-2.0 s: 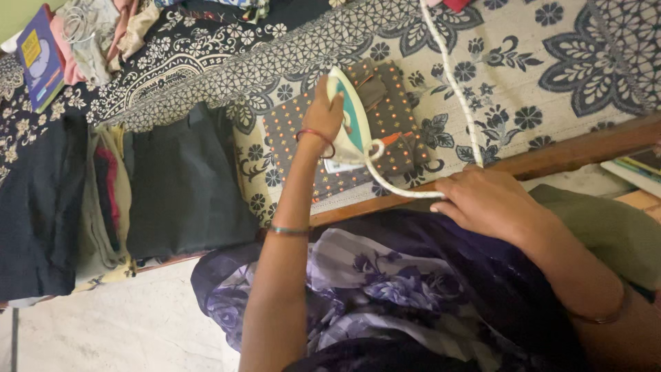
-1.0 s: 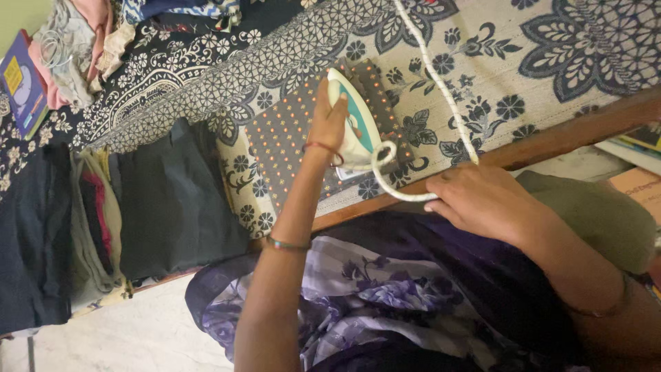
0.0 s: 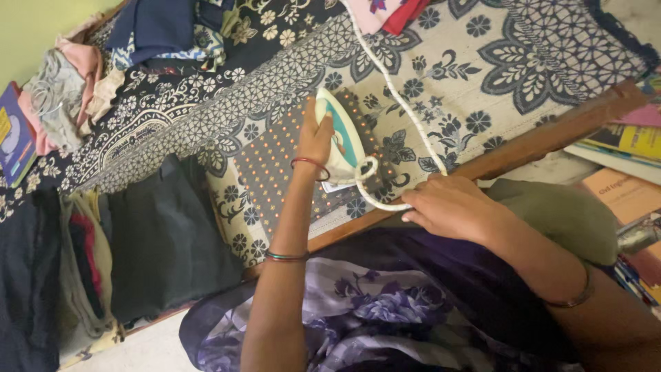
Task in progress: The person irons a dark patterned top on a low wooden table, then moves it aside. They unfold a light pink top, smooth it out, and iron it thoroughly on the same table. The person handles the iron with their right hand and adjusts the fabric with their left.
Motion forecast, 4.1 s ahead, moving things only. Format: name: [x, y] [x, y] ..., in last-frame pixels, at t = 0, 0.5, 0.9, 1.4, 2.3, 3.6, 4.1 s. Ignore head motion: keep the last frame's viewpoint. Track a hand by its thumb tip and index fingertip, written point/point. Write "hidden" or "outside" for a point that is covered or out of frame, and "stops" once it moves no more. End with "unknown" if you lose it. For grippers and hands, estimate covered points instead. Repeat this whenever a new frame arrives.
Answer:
white and teal iron: [340, 138] [346, 134] [353, 131] [285, 165] [259, 209] [265, 168] [272, 163]
left hand: [329, 120]/[316, 101] [335, 110]/[323, 91] [341, 99]/[323, 82] [263, 162]/[244, 133] [236, 205]/[227, 189] [245, 149]/[230, 133] [255, 151]/[242, 139]
right hand: [407, 218]/[414, 206] [407, 218]/[417, 207] [405, 220]/[415, 211] [396, 222]/[403, 212] [371, 246]/[375, 231] [370, 234]/[371, 212] [369, 231]/[378, 215]

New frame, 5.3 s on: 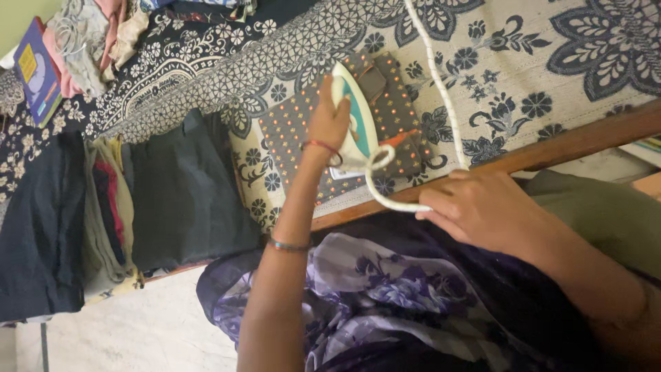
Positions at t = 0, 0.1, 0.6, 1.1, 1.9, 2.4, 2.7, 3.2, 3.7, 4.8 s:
white and teal iron: [353, 116] [355, 114] [372, 114] [352, 89] [384, 119] [394, 101] [409, 89] [429, 40] [355, 93] [312, 135]
left hand: [347, 93]/[326, 66] [345, 95]/[331, 71] [365, 90]/[349, 65] [332, 67]/[319, 49] [380, 111]/[357, 87] [392, 75]/[368, 52] [412, 62]/[387, 39] [436, 27]/[396, 7] [407, 114]/[357, 57] [306, 185]/[288, 152]
right hand: [421, 218]/[435, 206] [427, 220]/[437, 208] [428, 225]/[434, 209] [430, 190]/[432, 180] [439, 182]/[445, 171] [451, 169]/[444, 157] [463, 160]/[456, 150] [443, 142]/[471, 41] [393, 141]/[386, 76] [334, 149]/[309, 128]

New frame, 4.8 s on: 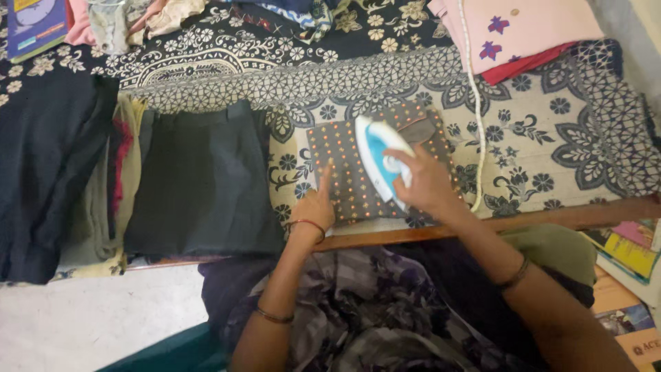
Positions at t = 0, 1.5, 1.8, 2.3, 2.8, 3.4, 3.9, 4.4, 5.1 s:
white and teal iron: [384, 160] [489, 147] [481, 143] [479, 139] [475, 139] [480, 145] [484, 139] [485, 140] [502, 138]
dark dotted top with orange neckline: [377, 163] [377, 163] [384, 159] [379, 169] [348, 201] [139, 114] [188, 174] [197, 178] [207, 186]
left hand: [331, 206]/[323, 170] [330, 177]/[304, 164] [332, 169]/[331, 167] [344, 189]/[352, 182] [331, 213]/[344, 188] [143, 165]/[138, 128] [196, 217]/[201, 201] [162, 245]/[165, 229] [280, 197]/[241, 169]
right hand: [398, 178]/[385, 154] [501, 164]/[497, 140] [491, 162]/[490, 138] [490, 160]/[489, 139] [485, 158]/[485, 139] [491, 166]/[490, 145] [496, 161]/[494, 139] [496, 161]/[495, 141] [518, 158]/[515, 134]

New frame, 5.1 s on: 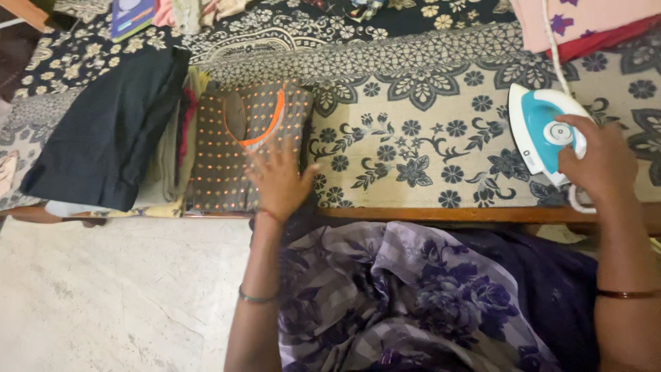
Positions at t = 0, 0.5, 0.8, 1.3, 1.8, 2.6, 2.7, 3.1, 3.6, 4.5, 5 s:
white and teal iron: [549, 132] [639, 146] stops
light pink top with purple motifs: [584, 19] [584, 19] [584, 19] [584, 19] outside [455, 134] [454, 132] [454, 141] [406, 164] stops
red cloth with patterned border: [599, 41] [599, 41] [599, 41] [599, 41] outside [520, 46] [520, 46] [520, 46] [520, 46] [518, 78] [515, 78]
left hand: [316, 169]/[285, 141] [394, 197]/[384, 160] [399, 197]/[388, 161] [402, 195]/[391, 159] [404, 195]/[392, 157] [392, 182]/[390, 140] [389, 184]/[407, 158] [381, 178]/[402, 168] [366, 173]/[373, 153] [432, 217]/[434, 177] [425, 211]/[433, 177]
right hand: [564, 152]/[563, 127] [650, 164]/[660, 138] [548, 158]/[564, 122] [552, 73]/[580, 25] [590, 3]/[605, 1] [409, 208]/[406, 193] [423, 184]/[421, 165] [511, 184]/[531, 182] [540, 121]/[584, 96] [544, 105]/[554, 116] [546, 127]/[553, 118]

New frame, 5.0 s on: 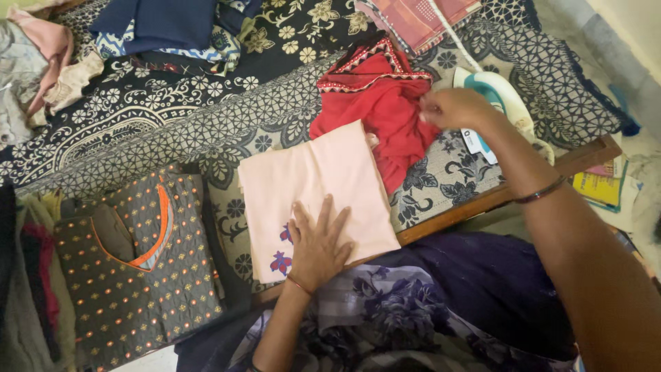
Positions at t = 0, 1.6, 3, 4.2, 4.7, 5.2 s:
light pink top with purple motifs: [317, 202] [317, 202] [317, 202] [309, 213] [269, 126] [255, 27]
red cloth with patterned border: [377, 109] hidden [519, 95] stops
left hand: [352, 244]/[345, 207] [352, 244]/[348, 209] [278, 218]/[248, 195] [273, 244]/[277, 228] [175, 113]/[154, 89] unknown

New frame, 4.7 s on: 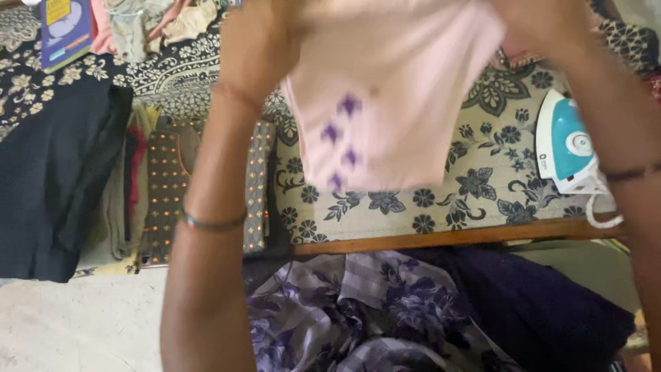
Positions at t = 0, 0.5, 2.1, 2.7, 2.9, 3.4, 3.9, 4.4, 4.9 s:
light pink top with purple motifs: [377, 93] [389, 5] [386, 129] [395, 139] [398, 141] [394, 116] [398, 134] stops
right hand: [472, 38]/[478, 20] [480, 50]/[475, 34] [420, 169]/[417, 165] outside outside [434, 103]/[424, 92] [428, 204]/[415, 192] [410, 152]/[417, 143] [405, 179]/[399, 177]

